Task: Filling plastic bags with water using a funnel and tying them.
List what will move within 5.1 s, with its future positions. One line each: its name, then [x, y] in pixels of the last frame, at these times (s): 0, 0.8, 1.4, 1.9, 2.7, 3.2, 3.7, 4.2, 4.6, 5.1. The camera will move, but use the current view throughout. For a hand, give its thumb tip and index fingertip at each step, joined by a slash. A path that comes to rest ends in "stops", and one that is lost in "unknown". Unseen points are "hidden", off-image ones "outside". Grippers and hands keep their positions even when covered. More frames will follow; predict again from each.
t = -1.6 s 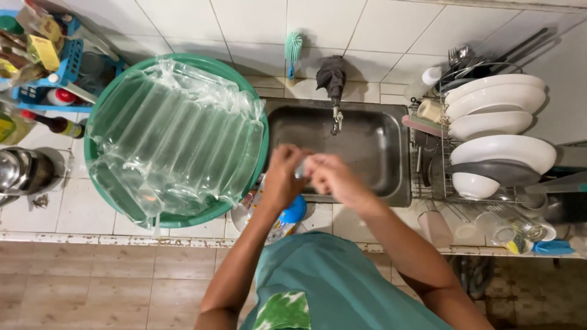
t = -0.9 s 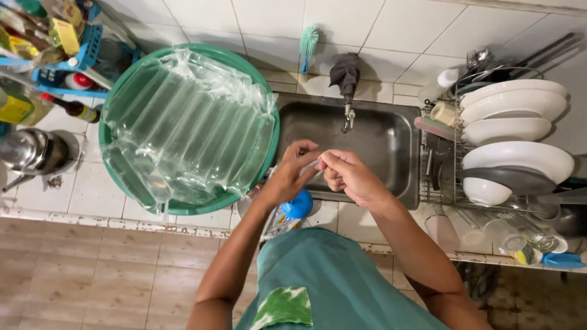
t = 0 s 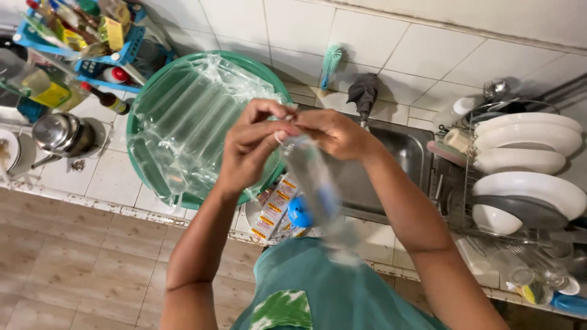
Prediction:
water-filled clear plastic bag: [316, 188] [259, 145] [267, 155] [268, 156] [270, 153] [272, 151] [273, 153] [278, 153] stops
left hand: [289, 139]/[296, 135] [228, 114]/[227, 110] [240, 112]/[236, 108] [244, 116]/[247, 116] [250, 116]/[250, 115] [250, 119]/[250, 116] [241, 118]/[239, 112] [252, 127]/[251, 119] [243, 131]/[222, 113] [257, 147]/[247, 130]
right hand: [298, 143]/[294, 134] [234, 108]/[232, 102] [245, 115]/[243, 108] [253, 124]/[250, 113] [257, 125]/[258, 111] [258, 121]/[260, 112] [254, 128]/[260, 125] [246, 124]/[248, 125] [271, 85]/[268, 81] [309, 164]/[308, 163]

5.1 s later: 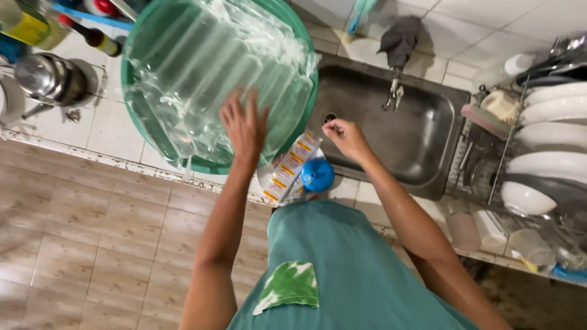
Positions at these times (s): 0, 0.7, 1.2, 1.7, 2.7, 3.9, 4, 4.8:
empty clear plastic bag: hidden hidden hidden [310, 147] [320, 138] [400, 99] [408, 95] [369, 146]
pack of plastic bags with orange labels: [289, 168] [299, 178] [300, 177] [299, 178] [294, 177] [290, 178] [289, 177] [291, 166]
left hand: [268, 111]/[256, 91] [305, 157]/[295, 137] [309, 155]/[299, 141] [306, 153]/[301, 146] [300, 150]/[295, 142] [296, 156]/[295, 150] [292, 159]/[291, 156] [371, 159]/[368, 129]
right hand: [325, 131]/[324, 129] [319, 152]/[319, 138] [318, 150]/[319, 140] [318, 149]/[319, 146] [333, 128]/[337, 126] [474, 82]/[484, 80] [484, 89]/[497, 88] [385, 130]/[387, 137]

